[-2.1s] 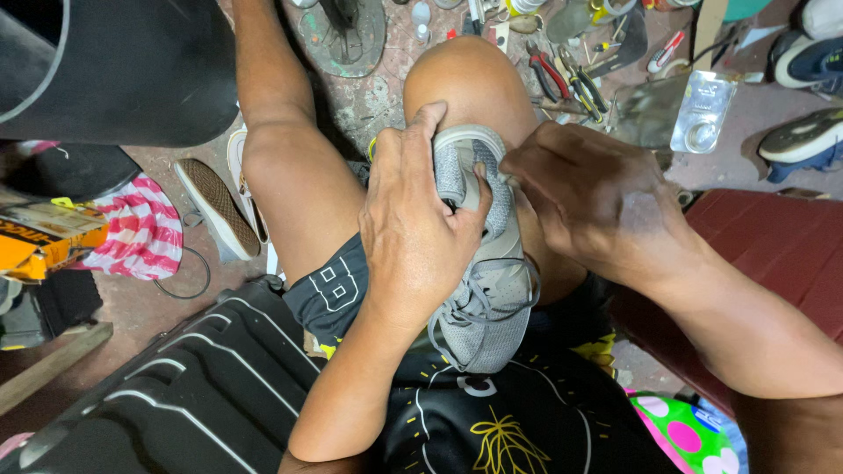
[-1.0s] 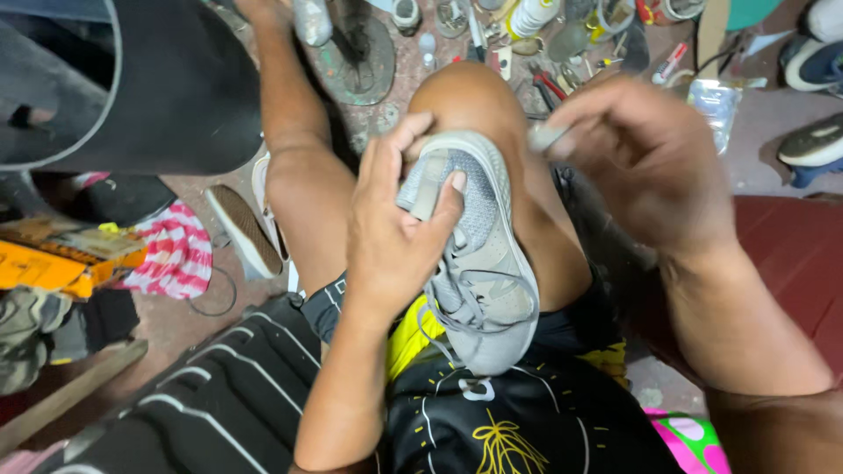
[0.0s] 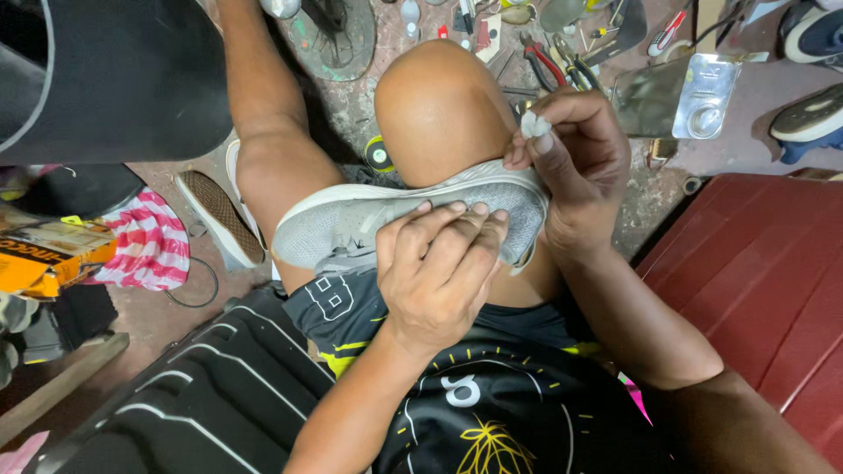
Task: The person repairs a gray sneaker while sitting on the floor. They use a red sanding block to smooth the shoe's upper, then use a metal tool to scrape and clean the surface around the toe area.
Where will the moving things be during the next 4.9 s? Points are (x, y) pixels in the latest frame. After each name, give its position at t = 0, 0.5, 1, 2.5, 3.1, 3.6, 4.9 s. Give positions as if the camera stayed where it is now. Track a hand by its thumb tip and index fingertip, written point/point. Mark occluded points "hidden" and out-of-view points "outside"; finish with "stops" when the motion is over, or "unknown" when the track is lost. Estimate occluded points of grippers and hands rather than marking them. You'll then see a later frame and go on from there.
gray sneaker: (395, 221) (410, 226) (424, 238) (442, 269) (470, 266) (490, 269) (499, 270)
small white cotton wad: (535, 125) (539, 165) (570, 156) (492, 222) (471, 174) (479, 161) (477, 162)
left hand: (502, 245)/(500, 221) (510, 246)/(511, 243) (306, 219)/(261, 186) (407, 194)/(347, 124) (448, 176)/(393, 75) (461, 180)/(416, 75) (481, 199)/(433, 75)
right hand: (535, 132)/(540, 133) (546, 164)/(554, 149) (572, 154)/(587, 145) (505, 226)/(506, 213) (474, 179)/(483, 160) (487, 171)/(489, 153) (505, 190)/(491, 170)

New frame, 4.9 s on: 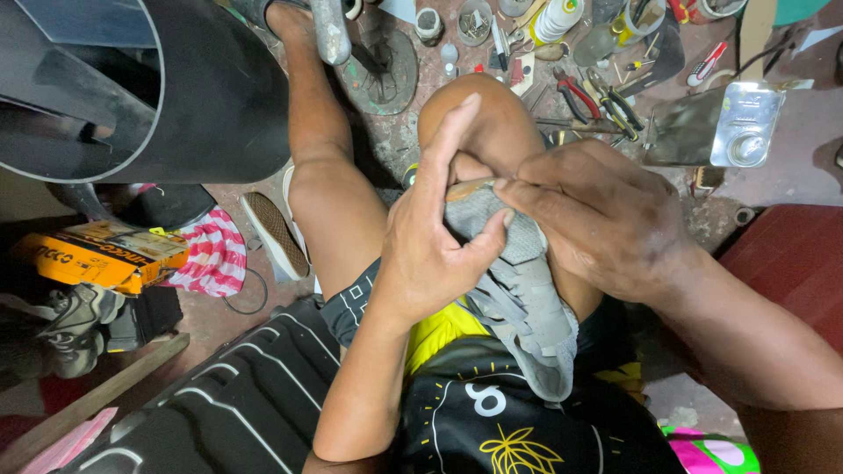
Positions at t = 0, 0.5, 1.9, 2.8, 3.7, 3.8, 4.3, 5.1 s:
gray sneaker: (516, 283) (517, 285) (522, 286) (498, 280) (493, 291) (492, 291) (485, 291) (489, 312)
small white cotton wad: (499, 184) (509, 189) (516, 170) (513, 162) (491, 174) (488, 173) (520, 153) (578, 138)
left hand: (502, 218)/(460, 109) (505, 218)/(464, 112) (509, 211)/(480, 93) (464, 179)/(465, 164) (484, 189)/(484, 156) (482, 189)/(483, 154) (467, 196)/(473, 164) (478, 203)/(470, 166)
right hand: (525, 210)/(511, 191) (543, 209)/(522, 192) (508, 177)/(519, 158) (510, 160)/(531, 154) (499, 175)/(505, 157) (492, 171)/(499, 155) (529, 152)/(543, 144) (475, 189)/(470, 180)

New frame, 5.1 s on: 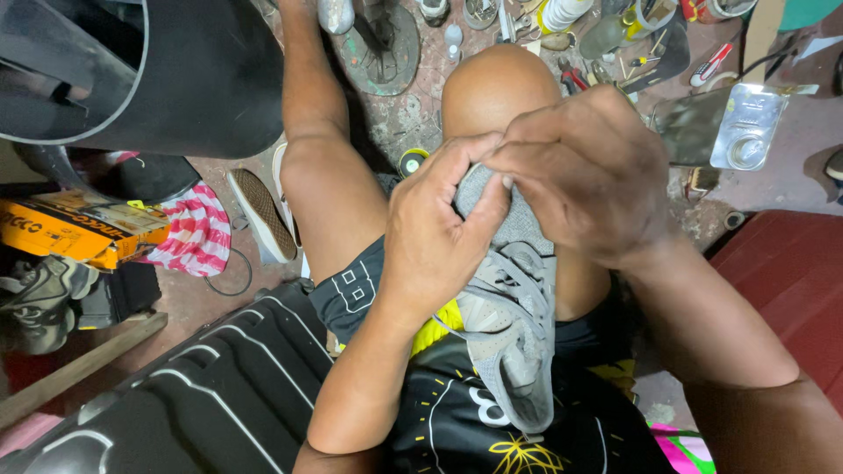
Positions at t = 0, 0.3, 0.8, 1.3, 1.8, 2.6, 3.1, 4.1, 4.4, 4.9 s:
gray sneaker: (507, 292) (497, 278) (439, 258) (500, 256) (498, 288) (504, 305) (447, 281) (405, 159) (403, 140) (372, 153)
small white cotton wad: (609, 114) (632, 109) (655, 156) (603, 153) (564, 181) (558, 190) (645, 149) (560, 136) (549, 98) hidden
left hand: (502, 178)/(495, 138) (488, 179)/(488, 143) (384, 168)/(378, 143) (452, 191)/(468, 149) (441, 246)/(459, 200) (442, 300)/(457, 219) (392, 215)/(374, 166) outside (386, 38)/(377, 38) (368, 113)/(361, 120)
right hand: (499, 163)/(498, 152) (624, 112)/(633, 100) (677, 153)/(665, 139) (619, 155)/(612, 149) (559, 181)/(565, 170) (555, 194)/(566, 182) (651, 146)/(653, 143) (555, 120)/(554, 123) (548, 88)/(548, 85) (562, 68)/(561, 71)

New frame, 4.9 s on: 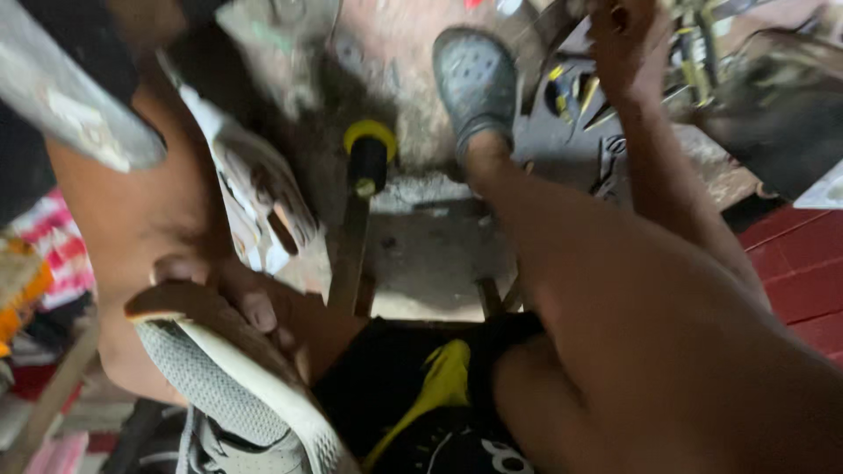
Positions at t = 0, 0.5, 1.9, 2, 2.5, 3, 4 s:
gray sneaker: (237, 402) (323, 392) (358, 372) (359, 376) outside outside outside
red and cream folded sandpaper: hidden hidden (589, 20) (595, 21) (773, 182) outside outside
left hand: (211, 316)/(213, 259) (256, 321)/(249, 261) (317, 305)/(325, 256) (319, 308)/(326, 258) (335, 416)/(345, 362) outside outside

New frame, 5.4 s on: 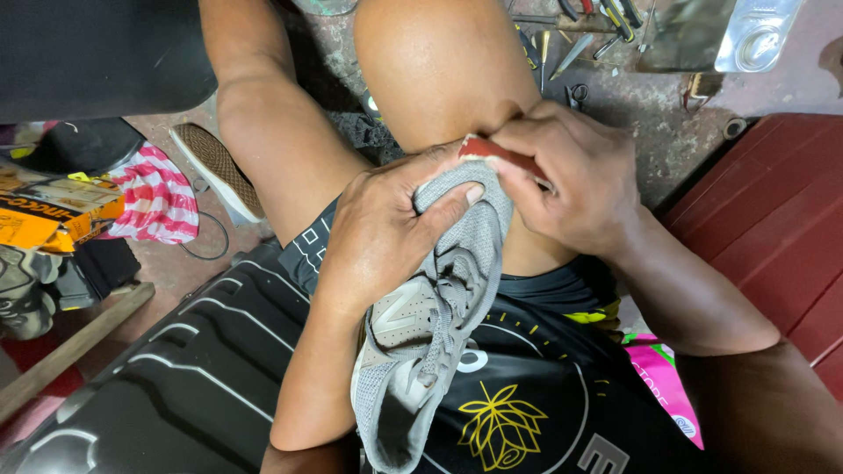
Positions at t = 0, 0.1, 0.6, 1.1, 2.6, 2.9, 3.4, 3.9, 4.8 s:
red and cream folded sandpaper: (503, 158) (541, 132) (526, 183) (509, 180) (543, 183) (540, 191) (542, 187) (541, 174) (538, 169)
right hand: (502, 157)/(511, 134) (511, 146)/(523, 119) (503, 166)/(527, 151) (492, 172)/(517, 155) (510, 171)/(538, 158) (505, 177)/(532, 160) (517, 172)/(539, 158) (526, 166)/(547, 153) (517, 158)/(538, 145)

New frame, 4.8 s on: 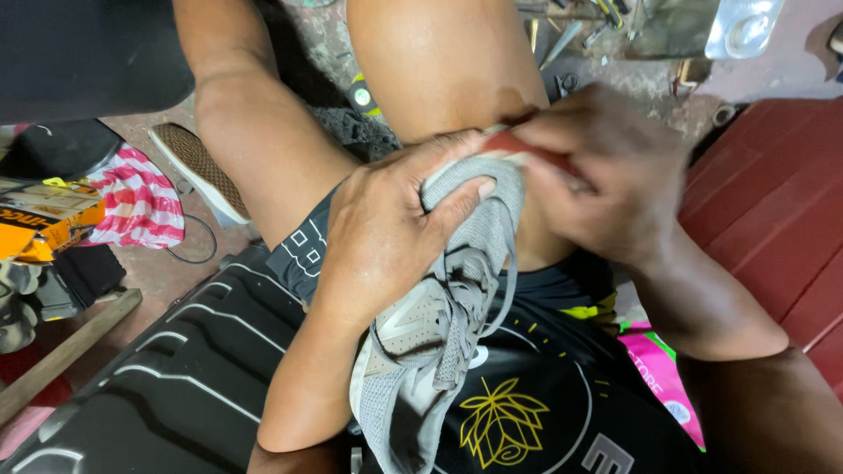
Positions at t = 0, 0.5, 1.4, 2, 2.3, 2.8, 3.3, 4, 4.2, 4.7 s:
red and cream folded sandpaper: (533, 155) (544, 181) (555, 171) (514, 156) (532, 170) (582, 163) (510, 164) (598, 151) (565, 169) (545, 179)
right hand: (511, 144)/(533, 130) (510, 168)/(544, 151) (530, 163)/(557, 146) (494, 159)/(530, 142) (506, 165)/(540, 143) (562, 159)/(587, 151) (501, 158)/(526, 142) (570, 159)/(591, 151) (540, 160)/(569, 151) (514, 160)/(545, 145)

